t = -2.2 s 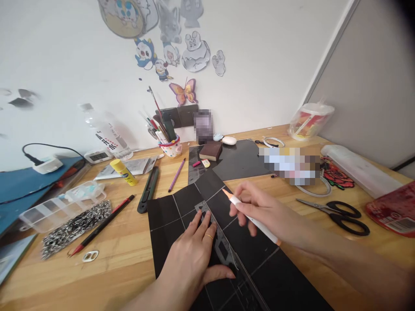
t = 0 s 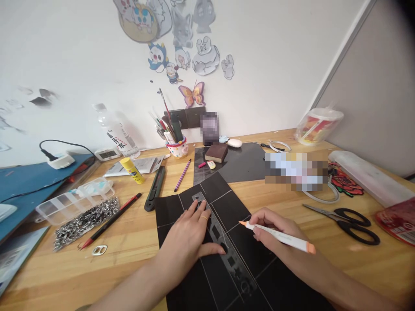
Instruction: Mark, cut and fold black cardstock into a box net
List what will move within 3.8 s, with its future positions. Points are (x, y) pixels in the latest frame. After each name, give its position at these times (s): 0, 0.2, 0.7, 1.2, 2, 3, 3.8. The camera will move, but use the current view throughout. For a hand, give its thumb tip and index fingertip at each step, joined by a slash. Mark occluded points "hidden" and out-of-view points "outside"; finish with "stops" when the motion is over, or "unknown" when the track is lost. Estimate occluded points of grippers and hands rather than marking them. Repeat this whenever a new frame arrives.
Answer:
black cardstock sheet with grid lines: (227, 246) (227, 246) (227, 246) (227, 246) (227, 246) (247, 250) (234, 230)
clear stencil ruler: (224, 245) (220, 236) (221, 236) (221, 235) (221, 236) (178, 197) (205, 288)
white marker with orange ends: (278, 236) (273, 230) (229, 189) (224, 191) (236, 185) (282, 208) (287, 277)
left hand: (225, 256)/(210, 212) (221, 244)/(208, 204) (220, 242)/(209, 204) (219, 241)/(206, 204) (219, 240)/(207, 204) (167, 196)/(177, 191) outside/(215, 287)
right hand: (255, 227)/(253, 232) (251, 221)/(249, 226) (220, 190)/(220, 191) (217, 191)/(215, 192) (225, 186)/(227, 193) (270, 209)/(265, 204) (263, 258)/(254, 254)

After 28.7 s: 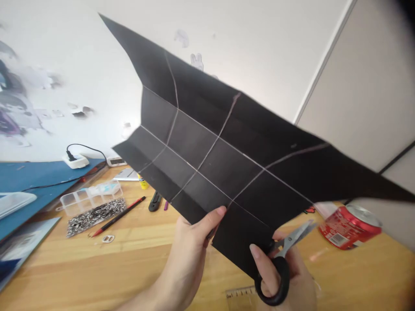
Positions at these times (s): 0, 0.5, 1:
black cardstock sheet with grid lines: (214, 151) (216, 181) (212, 167)
black-handled scissors: (281, 257) (261, 264) (265, 269)
small black cardstock rectangle: hidden (231, 247) (237, 262)
left hand: (221, 202)/(215, 187) (220, 197)/(218, 193) (210, 184)/(203, 178)
right hand: (252, 242)/(264, 237) (237, 246)/(247, 230) (247, 258)/(253, 251)

